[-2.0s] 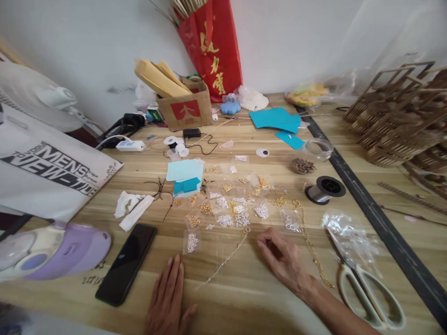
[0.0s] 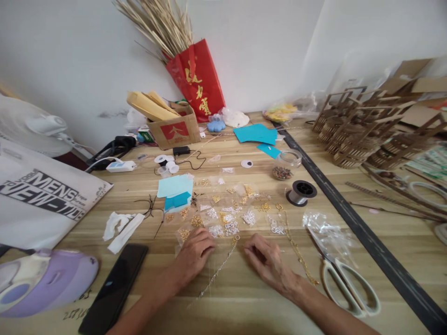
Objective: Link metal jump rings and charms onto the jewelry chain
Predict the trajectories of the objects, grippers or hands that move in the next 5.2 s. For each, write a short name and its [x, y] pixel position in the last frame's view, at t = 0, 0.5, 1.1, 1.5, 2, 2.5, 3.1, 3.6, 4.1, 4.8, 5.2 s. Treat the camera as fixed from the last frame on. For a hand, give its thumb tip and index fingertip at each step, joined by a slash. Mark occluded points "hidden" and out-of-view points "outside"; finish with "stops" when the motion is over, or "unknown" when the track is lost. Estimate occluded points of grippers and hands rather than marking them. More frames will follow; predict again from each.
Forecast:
left hand: [214, 244]/[218, 251] [204, 240]/[209, 244] [196, 241]/[197, 247] [198, 242]/[199, 249] [199, 240]/[200, 247] [198, 242]/[198, 249] [198, 241]/[198, 251] [203, 237]/[203, 247] [233, 244]/[232, 247] [242, 245]/[239, 244] [242, 244]/[239, 244]

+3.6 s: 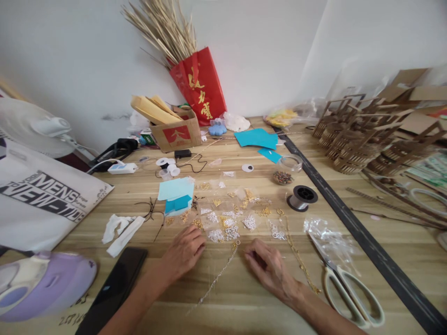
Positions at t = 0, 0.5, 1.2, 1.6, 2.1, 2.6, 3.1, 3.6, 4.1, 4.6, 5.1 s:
left hand: [203, 242]/[203, 252] [234, 249]/[233, 251] [243, 250]/[240, 248] [243, 249]/[240, 249] [243, 252]/[240, 251] stops

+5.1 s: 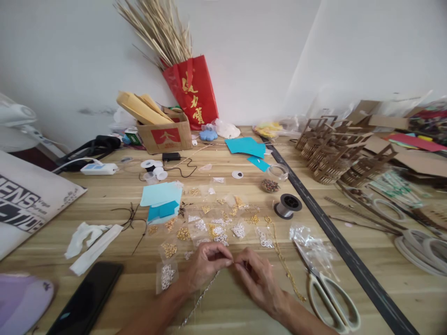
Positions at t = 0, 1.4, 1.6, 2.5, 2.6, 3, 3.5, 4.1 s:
left hand: [234, 264]/[231, 263] [225, 251]/[221, 246] [227, 257]/[226, 254] [222, 274]/[227, 277] [223, 277]/[227, 280] [219, 261]/[224, 267] [218, 251]/[221, 252] [216, 251]/[220, 253]
right hand: [238, 266]/[235, 269] [243, 256]/[237, 255] [235, 267]/[232, 266] [224, 282]/[224, 292] [223, 283]/[225, 294] [220, 301]/[218, 313] [219, 302]/[215, 309] [219, 301]/[213, 308]

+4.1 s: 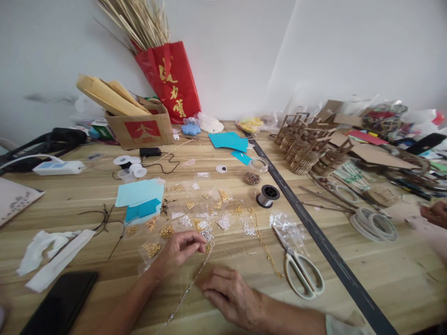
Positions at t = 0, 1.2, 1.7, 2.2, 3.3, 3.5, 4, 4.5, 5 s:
thin silver and gold jewelry chain: [188, 288] [188, 288] [187, 291] [187, 291] [186, 293] [186, 292] [182, 294] stops
left hand: [201, 244]/[205, 247] [200, 242]/[205, 242] [210, 277]/[203, 274] [209, 278]/[204, 279] [210, 272]/[205, 274] [209, 262]/[202, 269] [210, 256]/[203, 263] [210, 257]/[204, 264] [214, 269]/[209, 271]
right hand: [205, 292]/[199, 299] [207, 290]/[203, 297] [215, 275]/[215, 283] [213, 278]/[212, 286] [213, 279]/[212, 286] [220, 268]/[215, 276] [249, 230]/[248, 234] [252, 226]/[251, 230] [225, 253]/[223, 259]

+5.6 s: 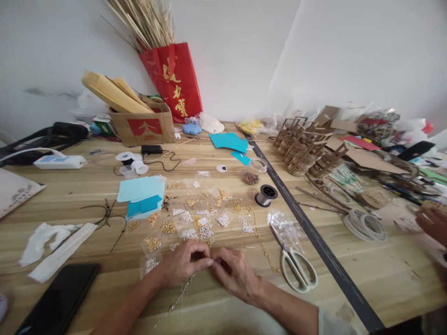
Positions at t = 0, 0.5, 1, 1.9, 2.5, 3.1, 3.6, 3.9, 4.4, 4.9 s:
thin silver and gold jewelry chain: [184, 288] [185, 286] [186, 284] [186, 285] [185, 286] [185, 286] [186, 285] [186, 286] [190, 277] [190, 277]
left hand: [212, 261]/[203, 268] [208, 258]/[200, 266] [209, 259]/[200, 265] [209, 262]/[200, 267] [208, 262]/[201, 268] [208, 263]/[200, 268] [207, 263]/[201, 268] [208, 263]/[201, 269] [210, 256]/[200, 265] [207, 241]/[204, 246]
right hand: [213, 264]/[211, 269] [211, 262]/[210, 265] [212, 262]/[210, 267] [212, 264]/[211, 270] [213, 265]/[212, 270] [213, 265]/[211, 270] [213, 268]/[211, 275] [212, 272]/[211, 279] [210, 288]/[210, 296] [210, 293]/[209, 303]

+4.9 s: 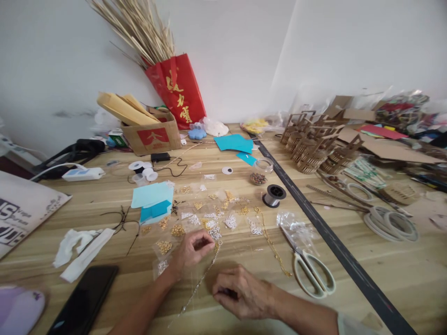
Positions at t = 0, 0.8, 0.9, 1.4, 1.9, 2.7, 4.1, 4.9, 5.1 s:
left hand: [214, 244]/[212, 249] [216, 236]/[215, 241] [220, 235]/[219, 240] [241, 212]/[242, 217] [245, 212]/[242, 218] [243, 211]/[241, 217] [211, 245]/[206, 247] [218, 252]/[216, 257] [219, 254]/[217, 259]
right hand: [219, 296]/[218, 306] [222, 296]/[221, 305] [222, 296]/[221, 304] [219, 297]/[218, 303] [220, 297]/[220, 303] [220, 297]/[220, 303] [221, 290]/[220, 295] [222, 259]/[226, 266] [223, 259]/[226, 266]

